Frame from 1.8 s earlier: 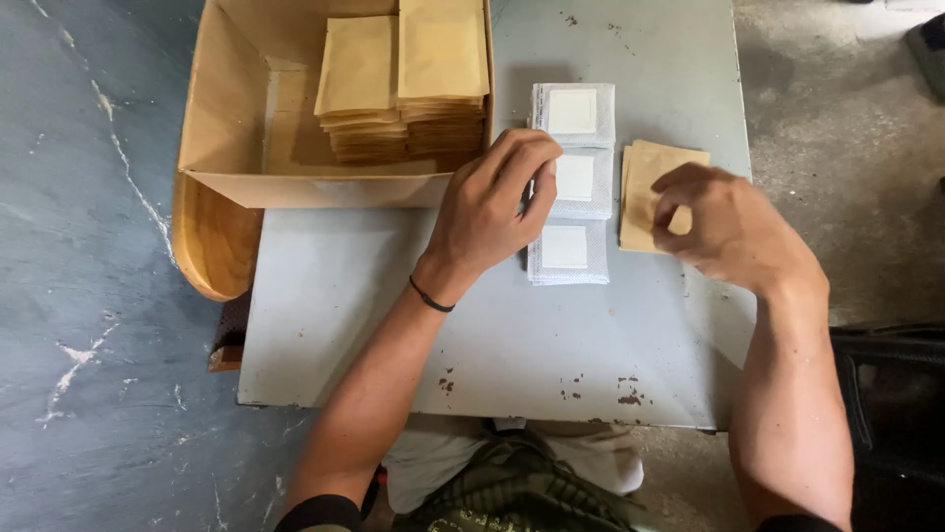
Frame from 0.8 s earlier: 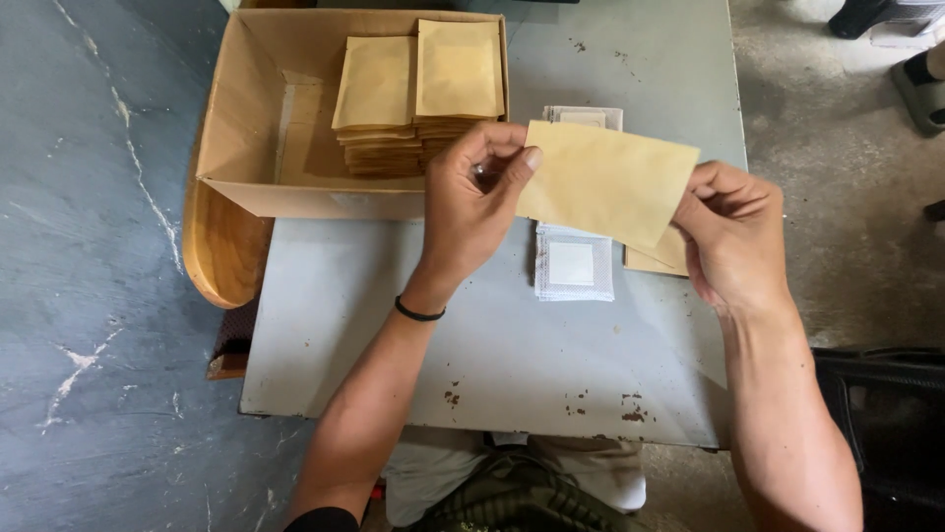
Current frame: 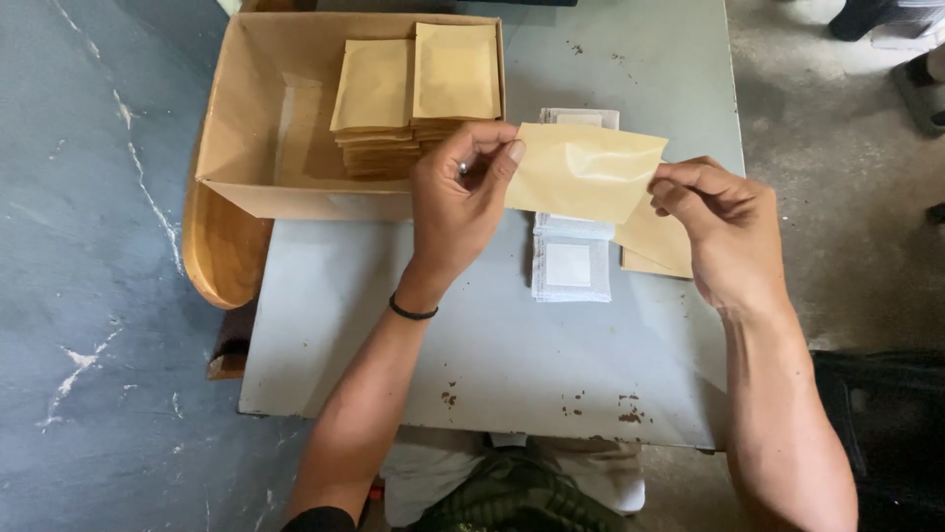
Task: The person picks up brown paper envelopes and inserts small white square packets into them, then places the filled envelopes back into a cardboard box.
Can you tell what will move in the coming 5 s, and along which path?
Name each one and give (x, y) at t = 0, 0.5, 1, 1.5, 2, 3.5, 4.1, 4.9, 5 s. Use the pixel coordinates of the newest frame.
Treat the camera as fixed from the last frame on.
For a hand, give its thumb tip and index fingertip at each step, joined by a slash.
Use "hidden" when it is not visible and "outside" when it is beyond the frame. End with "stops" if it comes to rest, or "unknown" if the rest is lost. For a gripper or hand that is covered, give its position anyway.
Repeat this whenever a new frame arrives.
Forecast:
brown paper envelope: (583, 171) (589, 178) (591, 173) (603, 164) (605, 154) (562, 155) (524, 177) (507, 161) (497, 156)
left hand: (517, 147)/(520, 145) (524, 150)/(528, 150) (522, 147)/(520, 160) (523, 147)/(525, 162) (522, 150)/(522, 171) (520, 155)/(561, 121) (541, 163)/(569, 138) (519, 148)/(550, 129) (507, 143)/(542, 126)
right hand: (663, 187)/(651, 179) (652, 197)/(644, 178) (656, 197)/(646, 203) (662, 205)/(633, 162) (680, 205)/(652, 157) (549, 279)/(563, 200) (512, 294)/(530, 214) (624, 217)/(629, 237) (587, 251)/(595, 248)

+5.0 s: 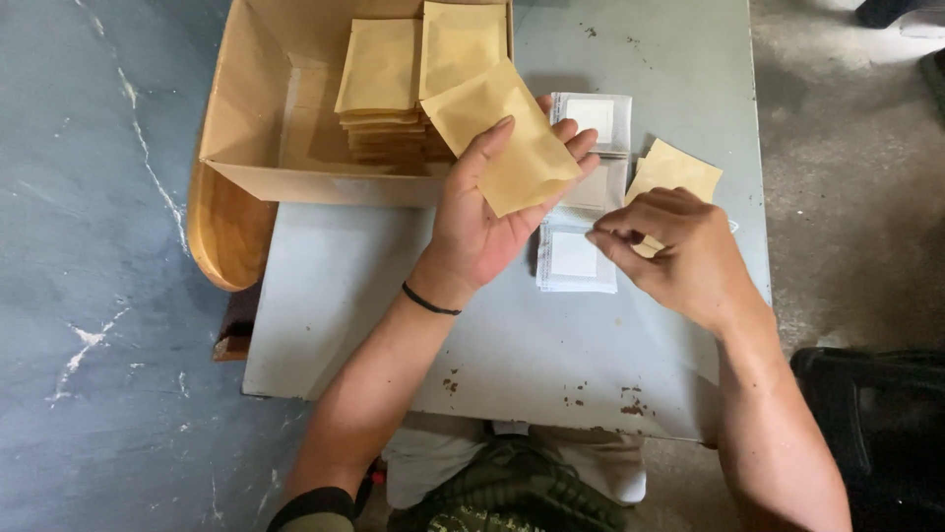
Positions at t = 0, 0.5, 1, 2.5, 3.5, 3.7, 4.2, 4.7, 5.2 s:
brown paper envelope: (501, 137) (494, 134) (479, 128) (520, 141) (525, 140) (527, 139) (524, 134) (530, 137) (542, 139)
left hand: (511, 124)/(548, 107) (504, 122)/(539, 103) (489, 113)/(526, 95) (542, 139)/(567, 95) (540, 137)/(575, 99) (544, 138)/(600, 138) (549, 148)/(587, 112) (569, 158)/(602, 120) (594, 160)/(627, 154)
right hand: (591, 238)/(600, 236) (563, 290)/(563, 238) (591, 265)/(564, 240) (586, 214)/(560, 215) (579, 224)/(571, 249) (573, 228)/(563, 252) (577, 230)/(571, 228) (580, 221)/(577, 212) (587, 198)/(578, 211)

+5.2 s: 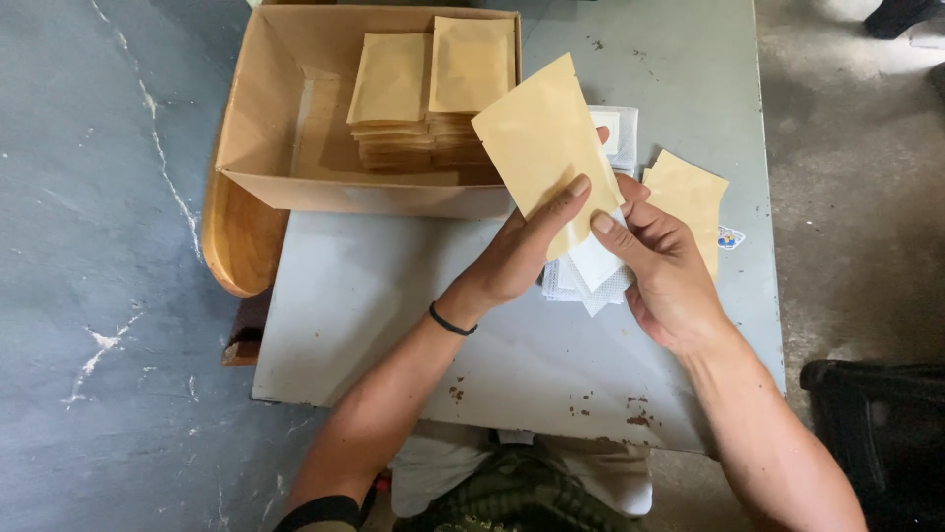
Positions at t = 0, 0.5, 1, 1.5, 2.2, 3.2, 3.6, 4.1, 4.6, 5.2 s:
brown paper envelope: (549, 154) (528, 178) (513, 176) (516, 180) (509, 177) (572, 128) (523, 117) (503, 146) (520, 156) (526, 166)
small white square packet: (594, 254) (583, 270) (580, 267) (579, 266) (587, 257) (635, 219) (599, 201) (562, 233) (566, 237) (570, 242)
left hand: (600, 176)/(633, 169) (505, 143)/(484, 60) (478, 135)/(498, 84) (481, 138)/(508, 91) (469, 136)/(493, 81) (580, 189)/(505, 78) (545, 156)/(528, 106) (481, 131)/(484, 61) (501, 145)/(489, 58) (522, 152)/(511, 69)
right hand: (594, 211)/(585, 223) (585, 230)/(578, 243) (582, 253)/(564, 211) (578, 255)/(570, 211) (581, 254)/(576, 211) (643, 199)/(587, 193) (604, 218)/(597, 213) (567, 252)/(561, 248) (575, 250)/(576, 236) (582, 246)/(595, 226)

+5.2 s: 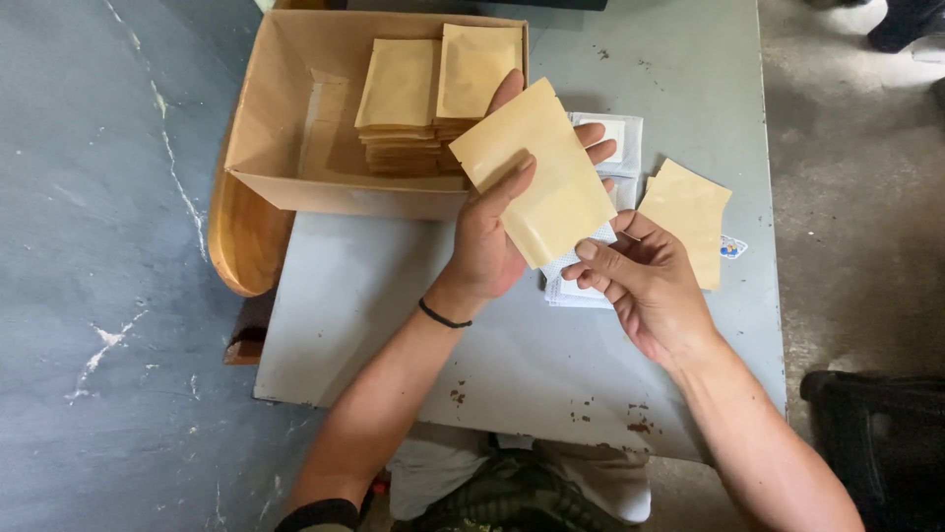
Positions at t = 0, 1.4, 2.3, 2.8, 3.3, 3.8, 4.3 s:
brown paper envelope: (533, 173) (532, 175) (540, 180) (546, 175) (601, 179) (610, 144) (614, 141)
left hand: (530, 159)/(520, 77) (528, 152)/(588, 146) (549, 163)/(605, 162) (556, 152)/(600, 140) (620, 203)/(622, 187) (600, 203)/(598, 177) (601, 206)/(593, 191)
right hand: (587, 253)/(600, 233) (568, 259)/(566, 232) (555, 267)/(569, 239) (578, 261)/(579, 238) (601, 221)/(614, 224) (633, 204)/(630, 225) (640, 203)/(636, 225)

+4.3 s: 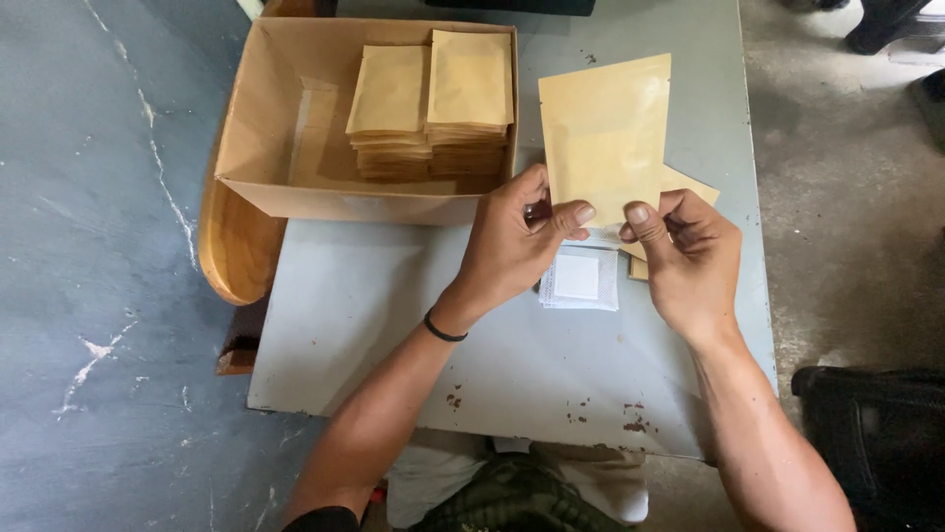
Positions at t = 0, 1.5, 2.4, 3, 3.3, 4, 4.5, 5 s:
brown paper envelope: (604, 143) (582, 176) (615, 181) (604, 167) (604, 164) (603, 175) (601, 174) (472, 93)
left hand: (593, 207)/(584, 193) (572, 192)/(581, 165) (589, 230)/(585, 226) (582, 226)/(585, 203) (586, 230)/(586, 204) (581, 226)/(575, 214) (558, 198)/(544, 217) (451, 126)/(414, 176)
right hand: (631, 203)/(627, 225) (636, 208)/(656, 184) (624, 210)/(625, 222) (602, 227)/(615, 221) (612, 218)/(618, 219) (605, 219)/(606, 232) (612, 222)/(615, 241) (625, 218)/(626, 244)

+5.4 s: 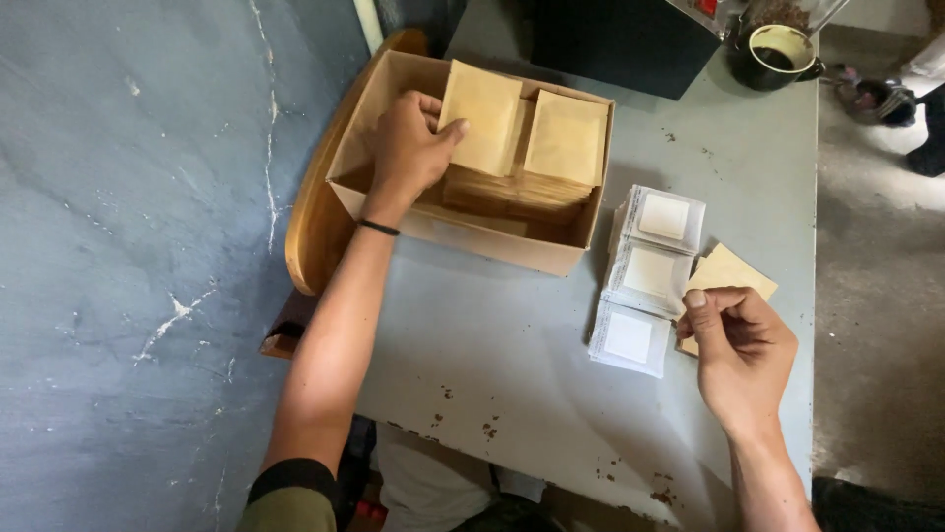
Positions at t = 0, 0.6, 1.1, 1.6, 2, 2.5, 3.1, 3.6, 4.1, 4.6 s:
brown paper envelope: (478, 120) (491, 127) (496, 128) (534, 141) stops
brown paper envelope: (727, 282) (727, 282) (727, 282) (727, 282) (740, 302) (783, 299) (706, 291) (686, 271) (684, 273) (679, 277)
left hand: (468, 123)/(442, 116) (498, 145)/(465, 122) (504, 145)/(468, 136) (619, 216)/(618, 221) (684, 311)/(683, 318) (670, 303)/(674, 305) (652, 308)/(639, 320) (671, 314)/(669, 296) (674, 315)/(668, 315) (669, 322)/(664, 313)
right hand: (695, 295)/(694, 317) (689, 292)/(689, 317) (703, 281)/(705, 310) (759, 310)/(749, 303) (720, 314)/(767, 261) (829, 266)/(822, 263) (778, 277)/(764, 261) (687, 297)/(678, 289) (695, 299)/(686, 291) (695, 302)/(686, 295)

